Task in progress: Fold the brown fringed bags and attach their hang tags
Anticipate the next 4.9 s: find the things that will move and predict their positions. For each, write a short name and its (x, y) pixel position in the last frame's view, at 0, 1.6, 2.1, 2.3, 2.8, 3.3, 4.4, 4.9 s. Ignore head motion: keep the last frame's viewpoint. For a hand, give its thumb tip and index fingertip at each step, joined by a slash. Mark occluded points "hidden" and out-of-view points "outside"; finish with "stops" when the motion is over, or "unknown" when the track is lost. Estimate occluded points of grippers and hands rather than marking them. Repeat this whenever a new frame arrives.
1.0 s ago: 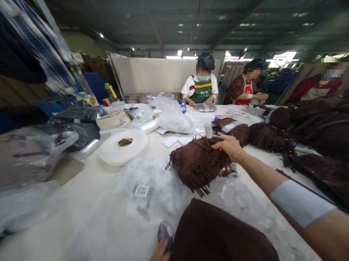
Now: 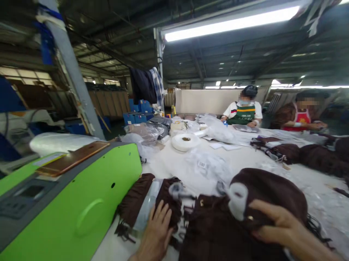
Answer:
brown fringed drawstring bag: (218, 233) outside outside outside outside outside outside outside
left hand: (165, 227)/(168, 210) outside/(198, 254) outside outside outside/(184, 260) outside/(185, 250) outside outside

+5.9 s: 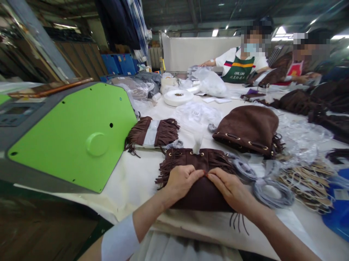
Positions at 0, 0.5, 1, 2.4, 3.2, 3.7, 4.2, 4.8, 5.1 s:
brown fringed drawstring bag: (199, 181) (200, 173) (196, 175) (195, 179) (197, 178) (196, 177) (195, 179) stops
left hand: (203, 172)/(192, 183) (171, 167)/(170, 176) (184, 192)/(178, 194) (171, 180)/(179, 188) (173, 186)/(163, 183) (175, 182)/(174, 180) (172, 187)/(166, 188) (165, 191)/(165, 192) (170, 188)/(174, 170)
right hand: (209, 175)/(207, 181) (194, 158)/(200, 168) (191, 158)/(196, 167) (210, 173)/(211, 161) (222, 191)/(225, 186) (222, 188)/(218, 184) (221, 193)/(220, 192) (219, 199)/(220, 198) (220, 200)/(220, 201)

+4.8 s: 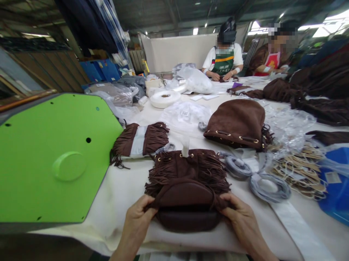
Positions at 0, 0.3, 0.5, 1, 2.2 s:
left hand: (156, 208)/(157, 209) (160, 204)/(162, 183) (180, 201)/(185, 176) (177, 190)/(181, 190) (183, 222)/(189, 216)
right hand: (215, 207)/(216, 205) (217, 208)/(217, 209) (217, 207)/(217, 209) (217, 205)/(217, 207) (241, 220)/(235, 221)

